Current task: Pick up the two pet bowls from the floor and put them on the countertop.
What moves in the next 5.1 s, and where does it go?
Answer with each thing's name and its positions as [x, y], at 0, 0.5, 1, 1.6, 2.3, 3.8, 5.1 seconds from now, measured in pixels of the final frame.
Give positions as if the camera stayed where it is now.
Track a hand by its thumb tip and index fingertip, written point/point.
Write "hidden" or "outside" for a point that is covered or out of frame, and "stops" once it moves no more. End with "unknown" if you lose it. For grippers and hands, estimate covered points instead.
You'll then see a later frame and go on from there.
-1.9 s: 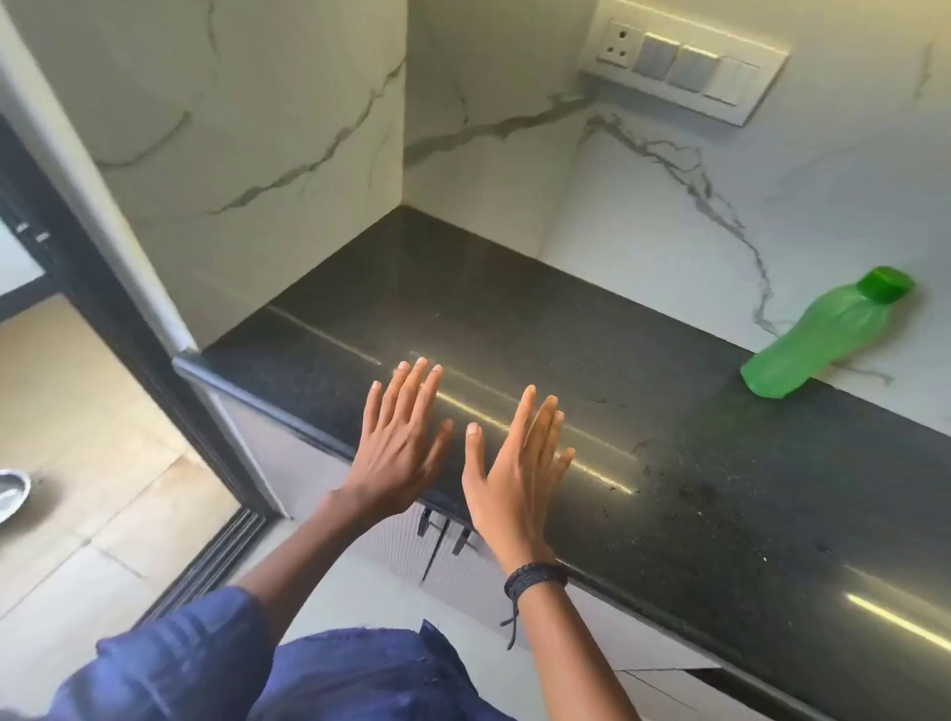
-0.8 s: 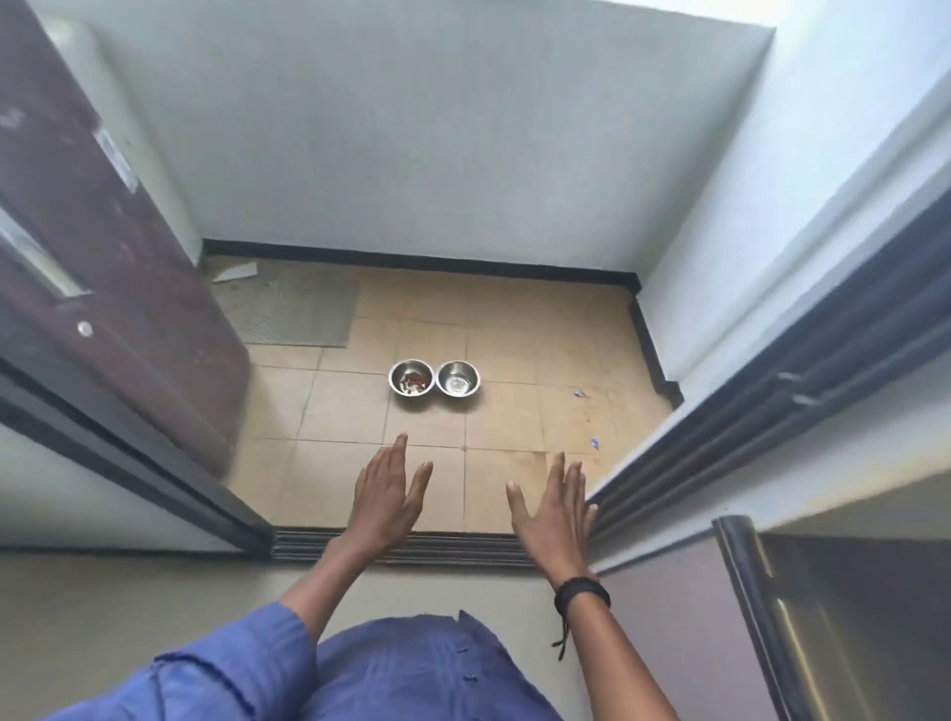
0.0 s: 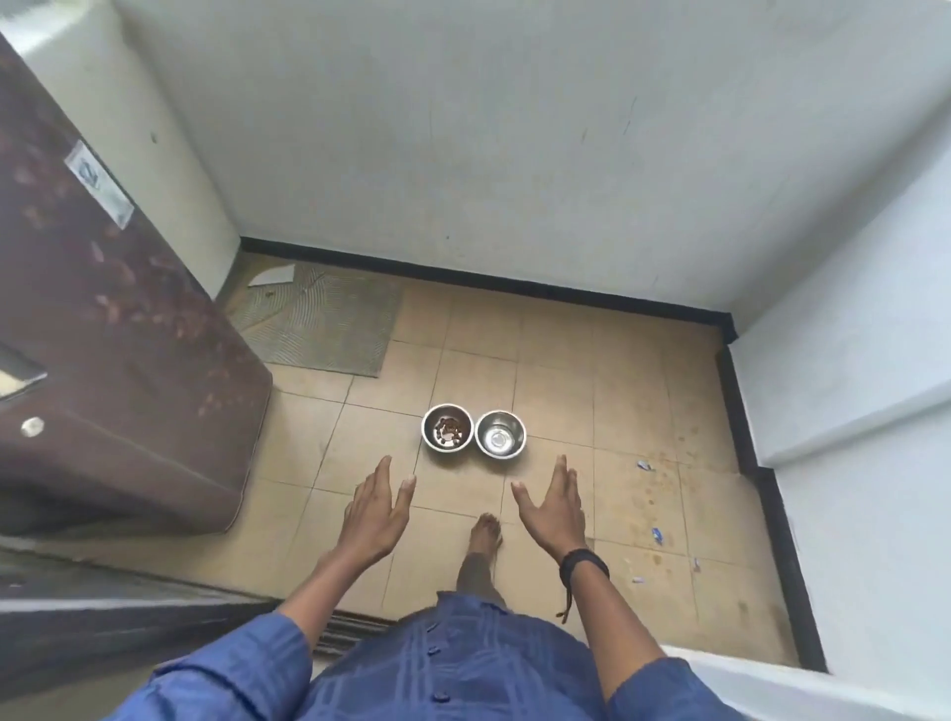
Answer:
steel bowl with kibble: [447, 428] [447, 428] [447, 428] [446, 427] [436, 355] [581, 364] outside
steel bowl with water: [501, 436] [501, 436] [501, 436] [500, 434] [518, 374] [652, 500] hidden
left hand: [411, 478]/[387, 455] [416, 382]/[397, 375] [431, 429]/[419, 431] [436, 444]/[431, 441] [419, 381]/[420, 377] [532, 368]/[555, 356] outside
right hand: [516, 482]/[564, 455] [514, 387]/[545, 384] [494, 429]/[519, 438] [501, 452]/[507, 453] [526, 404]/[528, 398] [616, 564]/[616, 552] unknown

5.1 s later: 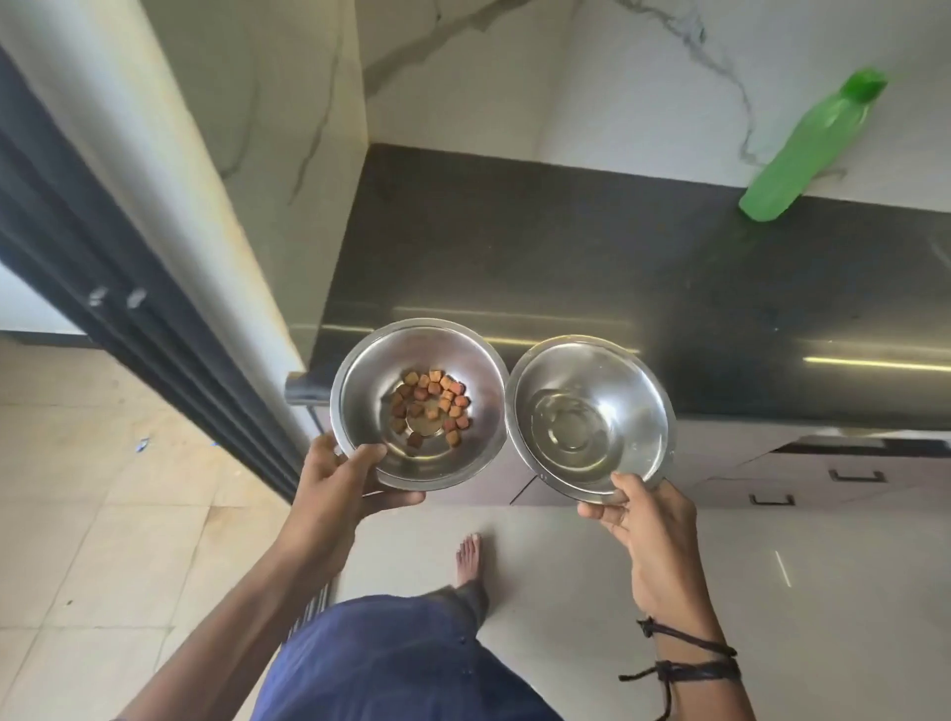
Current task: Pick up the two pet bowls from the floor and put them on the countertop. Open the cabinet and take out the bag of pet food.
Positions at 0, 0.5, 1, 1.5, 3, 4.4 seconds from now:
steel bowl with kibble: [421, 403] [576, 305] [652, 283] [677, 284] [679, 275] hidden
steel bowl with water: [590, 419] [752, 296] [848, 272] [844, 271] [869, 249] [869, 249]
left hand: [381, 449]/[375, 427] [552, 334]/[533, 321] [635, 308]/[614, 301] [662, 310]/[640, 304] [649, 263]/[603, 268] outside
right hand: [615, 479]/[604, 474] [730, 373]/[725, 360] [792, 334]/[789, 325] [790, 321]/[779, 319] [819, 282]/[844, 291] outside

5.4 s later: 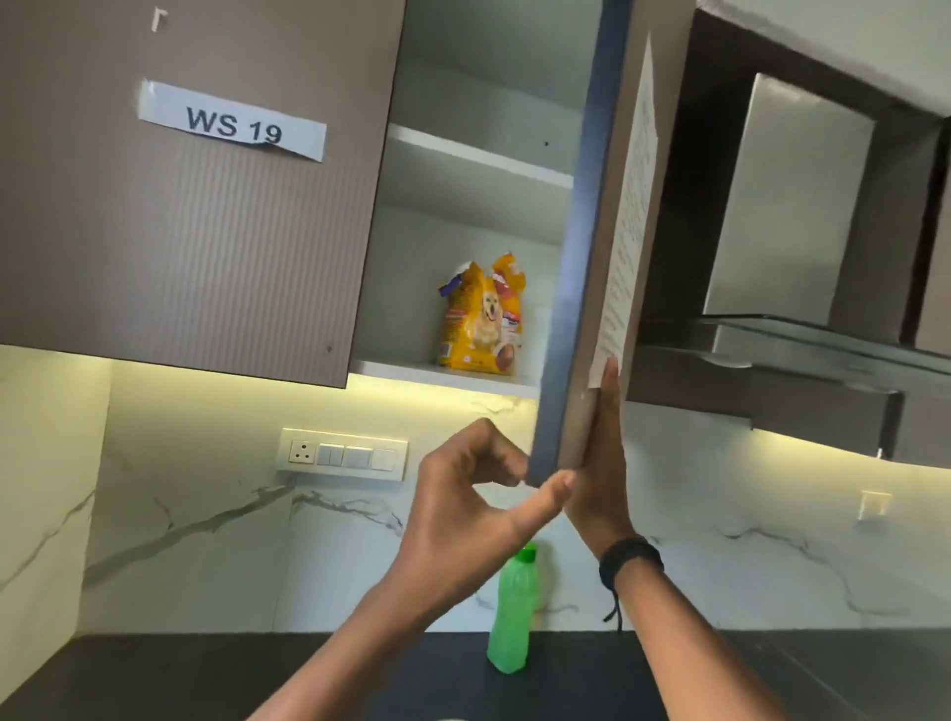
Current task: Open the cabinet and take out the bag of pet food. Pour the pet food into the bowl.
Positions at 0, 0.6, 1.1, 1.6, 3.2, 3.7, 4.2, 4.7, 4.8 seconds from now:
brown cabinet door with instruction sheet: [612, 238] [832, 240] [797, 255] [797, 255] [797, 255] hidden hidden hidden hidden
yellow pet food bag: [481, 320] [481, 320] [481, 320] [468, 316] [411, 500] outside outside outside outside
left hand: [571, 474]/[526, 480] [580, 478]/[558, 502] [458, 348]/[449, 351] [433, 353]/[417, 334] [300, 471]/[385, 493] outside outside [46, 704]/[30, 710] [39, 711]/[34, 707]
right hand: [544, 413]/[615, 356] [734, 466]/[750, 456] [574, 384]/[583, 382] [464, 297]/[516, 296] [437, 460]/[440, 428] outside outside outside outside

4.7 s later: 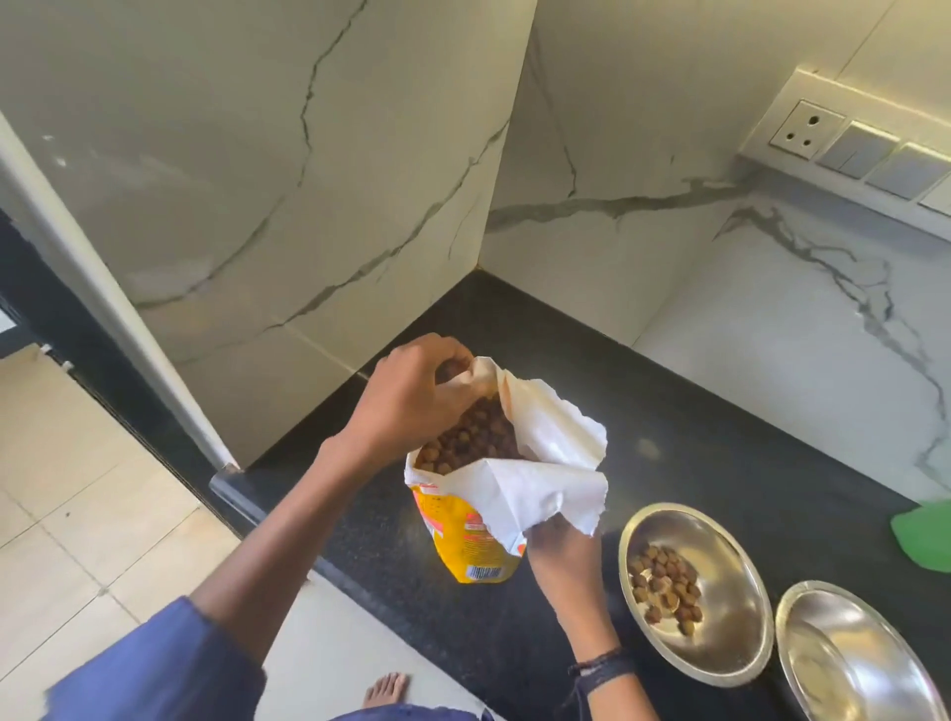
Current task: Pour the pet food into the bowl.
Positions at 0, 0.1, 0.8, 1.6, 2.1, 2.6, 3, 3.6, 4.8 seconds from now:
yellow pet food bag: [495, 479] [497, 479] [515, 489] [513, 483] [512, 483] [494, 482] [621, 514] outside outside
left hand: [493, 373]/[478, 365] [486, 374]/[480, 362] [501, 402]/[509, 390] [483, 368]/[471, 370] [459, 353]/[471, 361] [416, 378]/[428, 386] [463, 411]/[525, 420] [840, 627]/[816, 638] [797, 707]/outside
right hand: [530, 520]/[524, 500] [522, 501]/[530, 472] [454, 521]/[511, 473] [498, 513]/[529, 487] [503, 510]/[517, 506] [539, 488]/[533, 479] [707, 488]/[706, 525] outside outside/[883, 649]

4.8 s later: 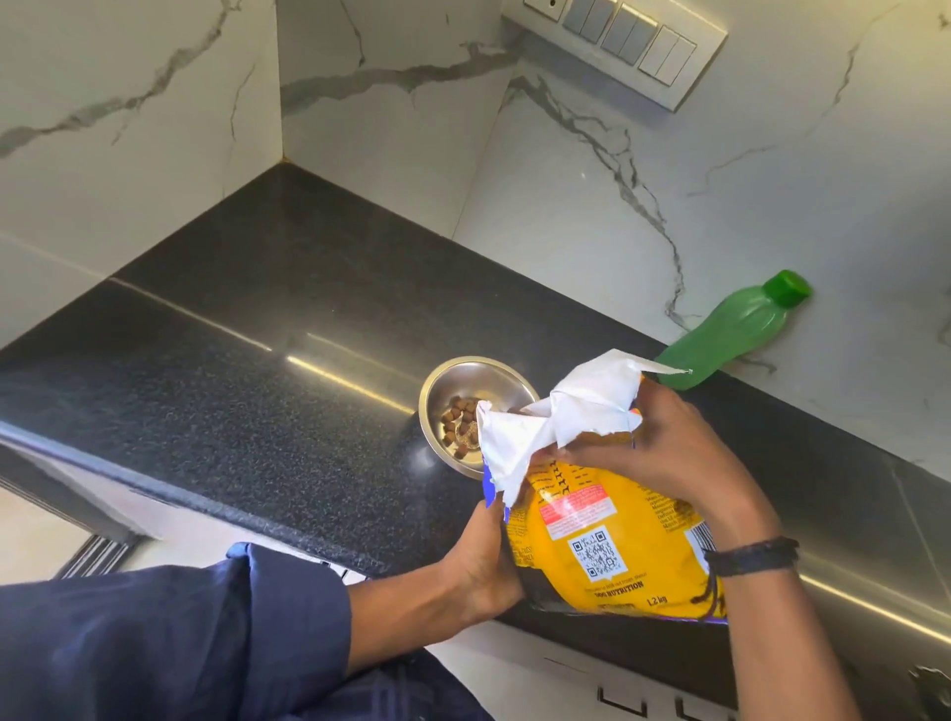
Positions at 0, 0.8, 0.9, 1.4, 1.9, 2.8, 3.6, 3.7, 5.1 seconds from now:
left hand: [533, 462]/[577, 481] [515, 461]/[569, 481] [514, 459]/[569, 478] [512, 458]/[571, 483] [518, 457]/[572, 476] [523, 461]/[577, 481] [532, 466]/[583, 489] [534, 469]/[583, 492] [528, 463]/[582, 485]
right hand: [559, 453]/[576, 394] [544, 442]/[578, 393] [546, 442]/[581, 393] [529, 443]/[559, 408] [543, 434]/[576, 399] [569, 438]/[572, 392] [580, 431]/[573, 392] [584, 428]/[573, 389] [580, 415]/[580, 380]

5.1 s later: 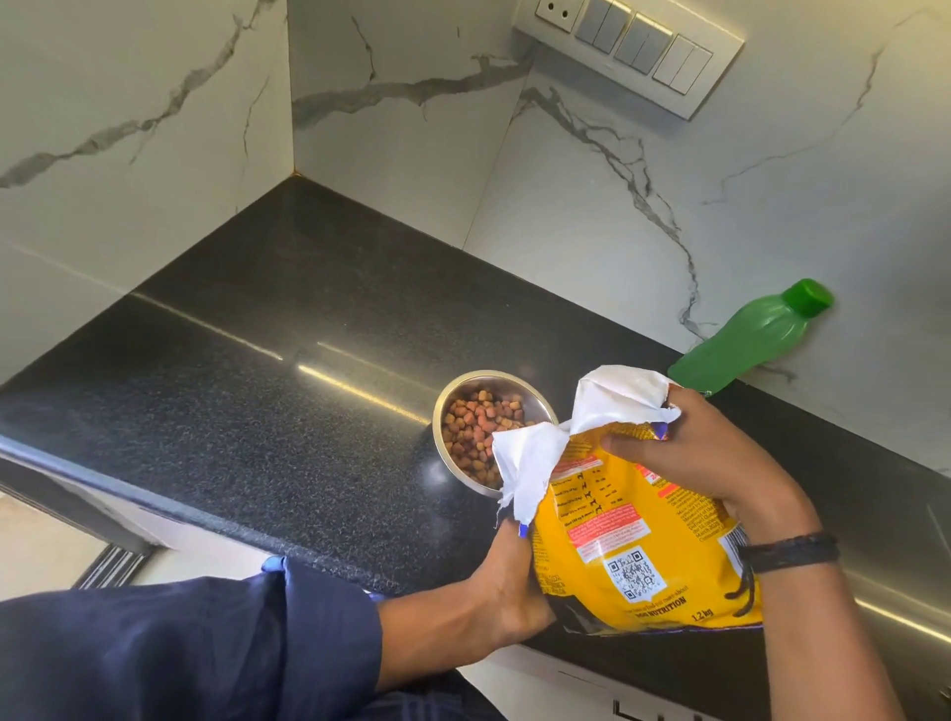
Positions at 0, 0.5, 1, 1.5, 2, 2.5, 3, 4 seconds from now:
yellow pet food bag: [633, 513] [620, 509] [633, 508] [633, 518] [642, 521] [639, 524] [649, 504] [636, 478]
left hand: [545, 483]/[601, 507] [550, 478]/[603, 503] [548, 479]/[602, 502] [559, 485]/[613, 513] [551, 486]/[615, 511] [550, 490]/[608, 513] [561, 471]/[625, 501] [565, 447]/[621, 475]
right hand: [599, 437]/[598, 399] [568, 443]/[569, 414] [598, 436]/[590, 397] [584, 449]/[580, 419] [608, 448]/[599, 409] [601, 454]/[597, 410] [618, 429]/[613, 391] [606, 413]/[596, 374]

